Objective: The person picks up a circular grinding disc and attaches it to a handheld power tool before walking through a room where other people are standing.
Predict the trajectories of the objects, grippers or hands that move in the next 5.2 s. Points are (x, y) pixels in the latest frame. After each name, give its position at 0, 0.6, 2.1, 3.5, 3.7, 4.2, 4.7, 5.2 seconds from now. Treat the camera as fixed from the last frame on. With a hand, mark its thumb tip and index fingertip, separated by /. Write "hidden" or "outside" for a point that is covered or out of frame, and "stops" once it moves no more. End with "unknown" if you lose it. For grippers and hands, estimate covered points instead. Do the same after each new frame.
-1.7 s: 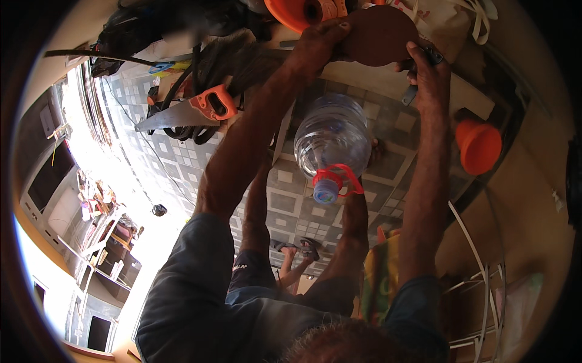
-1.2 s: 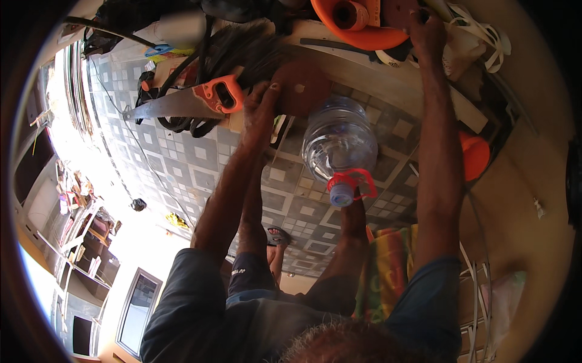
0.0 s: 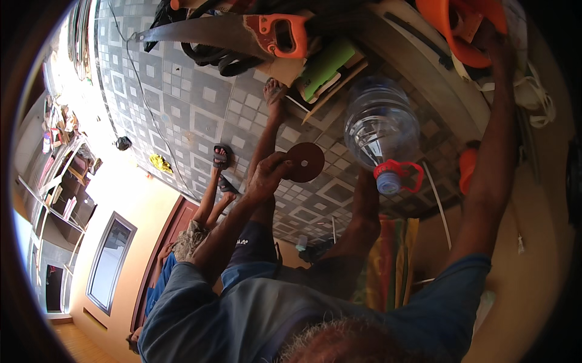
reddish-brown grinding disc: (305, 162) (300, 156) (290, 163) (262, 208) (225, 247) (238, 266) (214, 268) (214, 273)
black metal grinder wrench: hidden (500, 75) hidden (467, 146) (302, 214) hidden hidden hidden
left hand: (288, 165)/(290, 162) (285, 159)/(289, 160) (279, 165)/(283, 168) (252, 213)/(257, 204) (221, 245)/(204, 232) (230, 266)/(232, 258) (209, 266)/(210, 263) (209, 273)/(209, 268)
right hand: (486, 33)/(491, 30) (503, 52)/(498, 44) (489, 33)/(490, 41) (446, 135)/(444, 131) (292, 221)/(300, 202) (300, 267)/(310, 262) (215, 268)/(218, 261) (223, 240)/(223, 229)

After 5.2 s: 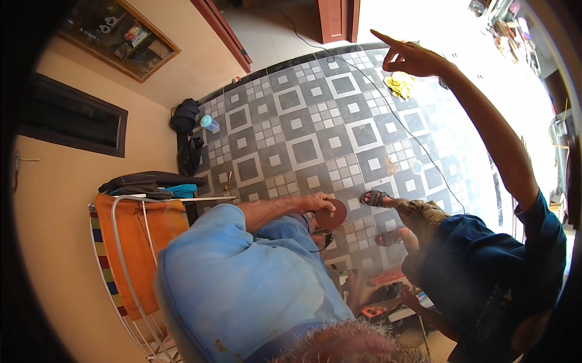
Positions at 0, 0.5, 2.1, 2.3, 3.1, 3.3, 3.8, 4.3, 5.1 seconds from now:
reddish-brown grinding disc: (331, 213) (329, 179) (276, 146) (301, 130) (302, 82) (300, 66) (309, 33) (301, 29) (300, 7)
left hand: (335, 208)/(339, 209) (331, 170)/(334, 172) (278, 129)/(282, 136) (301, 116)/(306, 123) (295, 70)/(301, 78) (277, 71)/(281, 81) (246, 92)/(249, 97) (237, 63)/(238, 68) (247, 3)/(250, 6)
right hand: (351, 273)/(353, 271) (440, 198)/(438, 189) (399, 115)/(395, 108) (378, 179)/(379, 180) (310, 78)/(313, 81) (310, 61)/(312, 64) (311, 32)/(313, 34) (303, 27)/(303, 28) (303, 6)/(305, 6)

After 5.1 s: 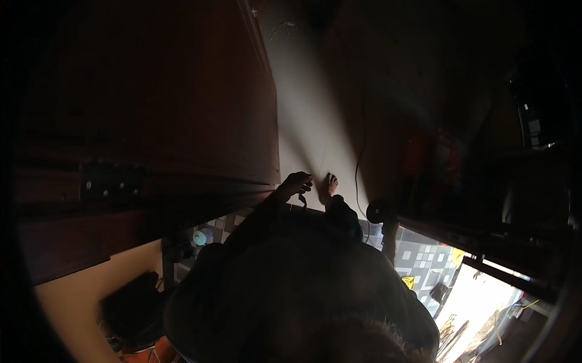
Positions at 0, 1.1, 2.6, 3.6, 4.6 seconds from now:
reddish-brown grinding disc: (376, 212) hidden (276, 29) (275, 32) (295, 22)
black metal grinder wrench: hidden hidden (277, 29) hidden (293, 26)
left hand: (311, 176)/(312, 180) (320, 7)/(321, 12) (311, 30)/(308, 32) (313, 28)/(309, 30) (242, 31)/(239, 34)
right hand: (381, 219)/(382, 220) (371, 103)/(374, 108) (278, 28)/(276, 30) (278, 31)/(277, 34) (295, 23)/(295, 24)

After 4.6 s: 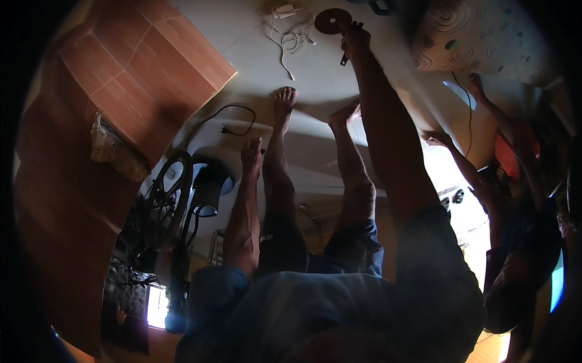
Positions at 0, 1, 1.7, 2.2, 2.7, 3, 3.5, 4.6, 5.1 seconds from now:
reddish-brown grinding disc: (333, 21) (335, 30) (356, 31) outside (404, 196) hidden (498, 325) (458, 230) (438, 245)
black metal grinder wrench: (350, 45) (345, 57) (364, 59) (453, 91) (414, 204) (508, 339) (478, 335) (454, 234) (433, 248)
left hand: (259, 139)/(258, 143) (254, 149)/(256, 146) (235, 143)/(235, 137) (228, 136)/(226, 136) (276, 117)/(268, 105) (318, 110)/(305, 107) (411, 92)/(399, 80) (492, 175)/(490, 166) (482, 211)/(482, 205)
right hand: (339, 24)/(343, 30) (339, 35)/(345, 42) (356, 35)/(361, 41) (448, 60)/(420, 47) (415, 197)/(404, 196) unknown

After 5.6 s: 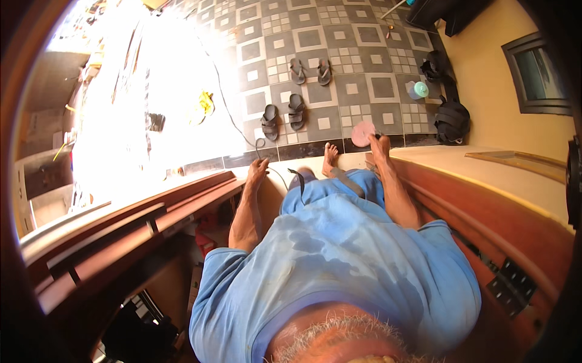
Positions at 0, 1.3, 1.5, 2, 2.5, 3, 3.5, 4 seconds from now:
reddish-brown grinding disc: (364, 133) (354, 84) (306, 71) (304, 49) (307, 39) (340, 34) (341, 35) (349, 38)
black metal grinder wrench: (376, 139) (333, 89) (292, 79) (289, 53) hidden hidden hidden hidden
left hand: (267, 159)/(267, 162) (335, 10)/(336, 13) (337, 18)/(337, 21) (348, 2)/(346, 4) (342, 4)/(340, 4) (385, 28)/(380, 28) (387, 35)/(383, 36) (383, 34)/(382, 34)
right hand: (369, 136)/(371, 139) (349, 86)/(340, 88) (306, 72)/(301, 77) (298, 48)/(296, 54) (304, 39)/(302, 45) (338, 33)/(334, 36) (342, 36)/(339, 35) (350, 36)/(346, 36)

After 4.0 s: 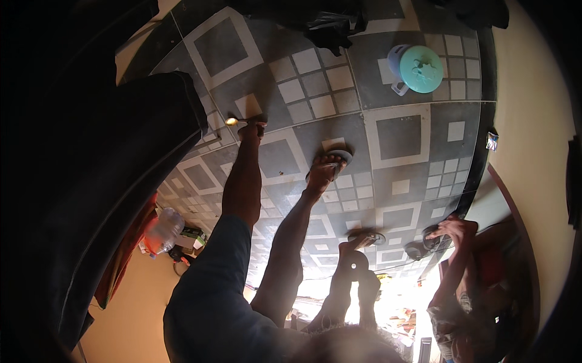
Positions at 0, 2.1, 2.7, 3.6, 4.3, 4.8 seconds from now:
reddish-brown grinding disc: (354, 265) outside (315, 362) (331, 328) (312, 336) (307, 327)
black metal grinder wrench: hidden outside (282, 350) (263, 328) stops
left hand: (259, 120)/(261, 123) outside/(321, 361) outside/(316, 360) (330, 330)/(333, 327) (311, 338)/(313, 335) (305, 328)/(308, 326)
right hand: (359, 277)/(360, 280) outside (288, 352)/(288, 349) (266, 329)/(265, 326) (271, 322)/(271, 321) (260, 327)/(260, 325)

